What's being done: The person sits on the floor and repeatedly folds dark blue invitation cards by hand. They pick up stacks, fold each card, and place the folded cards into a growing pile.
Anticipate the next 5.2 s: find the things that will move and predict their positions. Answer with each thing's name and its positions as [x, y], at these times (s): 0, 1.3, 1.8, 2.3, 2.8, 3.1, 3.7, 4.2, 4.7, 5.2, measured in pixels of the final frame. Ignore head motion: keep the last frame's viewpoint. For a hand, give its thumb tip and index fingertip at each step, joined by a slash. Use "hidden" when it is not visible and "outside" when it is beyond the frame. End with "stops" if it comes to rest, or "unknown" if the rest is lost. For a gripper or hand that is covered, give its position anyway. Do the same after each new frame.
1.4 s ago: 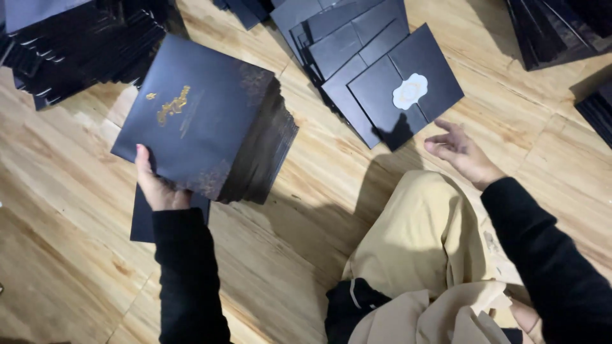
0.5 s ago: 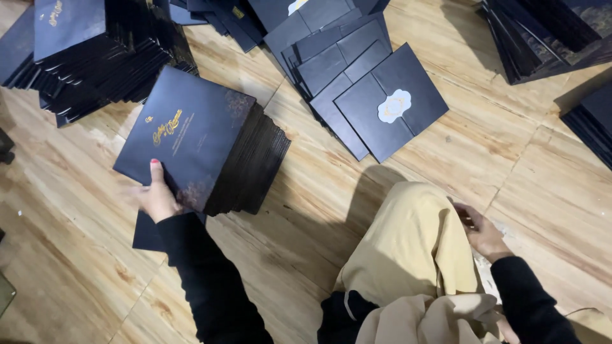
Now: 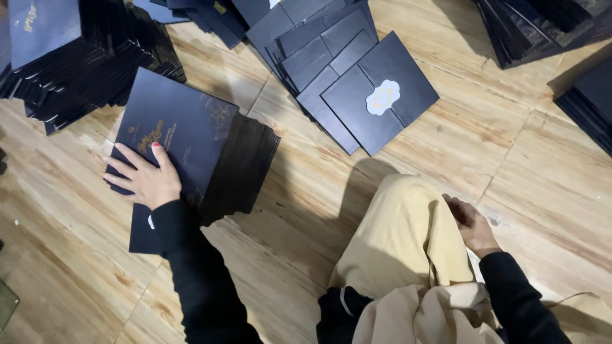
stack of dark blue invitation cards: [555, 13] [555, 13] outside [576, 46] [544, 182] [532, 213] outside [561, 248] outside outside
right hand: [448, 217]/[449, 203] [594, 56]/[582, 65] outside/[590, 3] [611, 79]/outside [563, 250]/[568, 242] [531, 292]/[547, 272] [558, 299]/[584, 276] [594, 306]/outside outside [600, 292]/outside

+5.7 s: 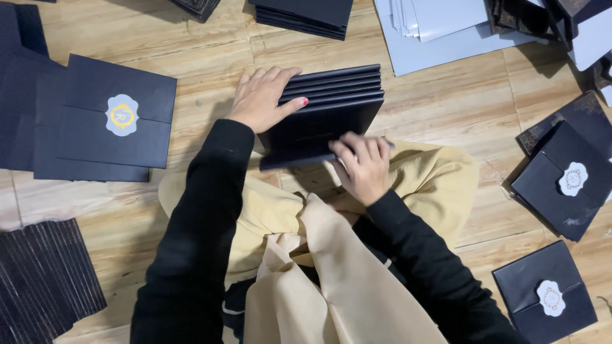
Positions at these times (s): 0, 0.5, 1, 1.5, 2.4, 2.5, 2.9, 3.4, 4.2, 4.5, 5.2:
stack of dark blue invitation cards: [320, 115] [322, 126] [322, 122] [317, 115] [317, 109] [317, 108] [316, 112] [318, 122] [319, 114] [320, 122] [312, 98]
left hand: [307, 100]/[300, 71] [316, 108]/[296, 67] [305, 97]/[296, 69] [291, 86]/[297, 71] [289, 95]/[298, 77] [289, 93]/[298, 76] [283, 93]/[297, 74] [283, 80]/[294, 73] [290, 98]/[295, 97] [255, 40]/[252, 35] outside
right hand: [330, 158]/[332, 143] [343, 178]/[339, 178] [339, 166]/[336, 163] [343, 149]/[335, 146] [330, 147]/[326, 100] [328, 144]/[325, 101] [329, 152]/[327, 106] [335, 158]/[328, 117] [333, 139]/[322, 99] [331, 148]/[321, 86] [323, 122]/[312, 67]

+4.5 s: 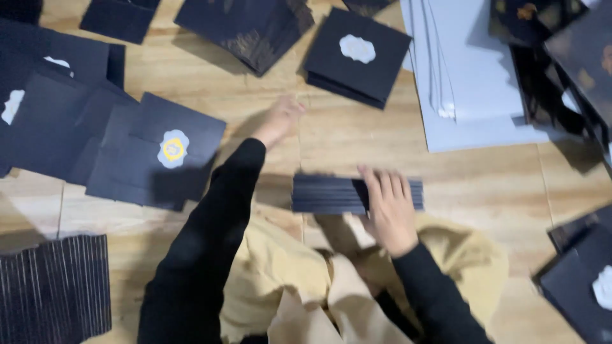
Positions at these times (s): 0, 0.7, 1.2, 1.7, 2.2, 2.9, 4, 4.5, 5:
stack of dark blue invitation cards: [356, 194] [352, 173] [354, 173] [354, 178] [354, 192] [354, 199] [352, 195] [353, 211] [352, 194]
small bunch of dark blue invitation cards: [234, 24] outside outside [311, 78] [345, 144] [360, 159] [359, 172] [357, 189] [356, 185]
left hand: [304, 104]/[302, 98] [234, 26]/[235, 29] [239, 3]/[229, 8] [292, 141]/[285, 143] [281, 187]/[285, 186] [330, 172]/[314, 145] [329, 143]/[324, 145] [324, 143]/[324, 143] [326, 142]/[324, 138]
right hand: [362, 218]/[363, 166] [358, 194]/[357, 146] [357, 194]/[356, 147] [352, 202]/[356, 155] [353, 215]/[356, 169] [353, 217]/[358, 177] [355, 215]/[361, 155] [360, 231]/[360, 188] [352, 217]/[357, 167]

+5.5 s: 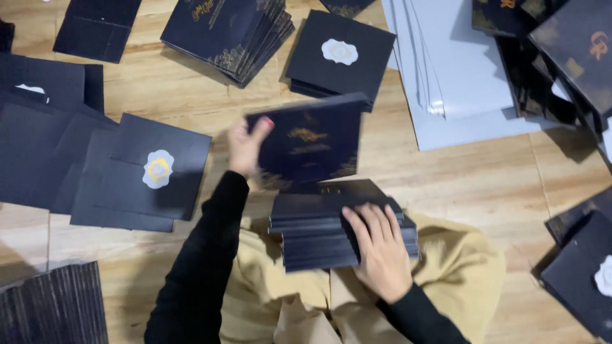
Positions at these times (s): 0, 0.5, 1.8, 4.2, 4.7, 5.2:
stack of dark blue invitation cards: [342, 229] [339, 206] [321, 199] hidden hidden [332, 199]
small bunch of dark blue invitation cards: [330, 205] [323, 184] hidden hidden hidden hidden
single dark blue invitation card: [306, 141] [236, 39] [229, 76] stops
dark blue envelope with white seal: hidden hidden hidden outside outside [140, 248]
left hand: [268, 119]/[259, 122] [196, 33]/[166, 31] [342, 242]/[357, 180] outside outside [113, 323]/[107, 301]
right hand: [354, 247]/[346, 209] [360, 235]/[347, 177] [344, 236]/[354, 214] unknown

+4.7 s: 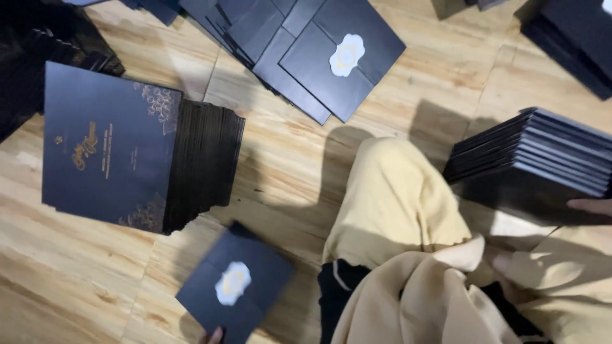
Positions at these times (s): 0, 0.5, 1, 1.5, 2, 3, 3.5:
stack of dark blue invitation cards: hidden [539, 163] [560, 175] outside [381, 264] [173, 314] [165, 255]
dark blue envelope with white seal: [233, 284] [294, 121] [353, 61] stops
left hand: [209, 302]/[203, 292] [268, 174]/[263, 153] [498, 209]/[521, 112] [512, 227]/[528, 156] [338, 256]/[321, 240] outside/[164, 338] [151, 286]/[159, 271]

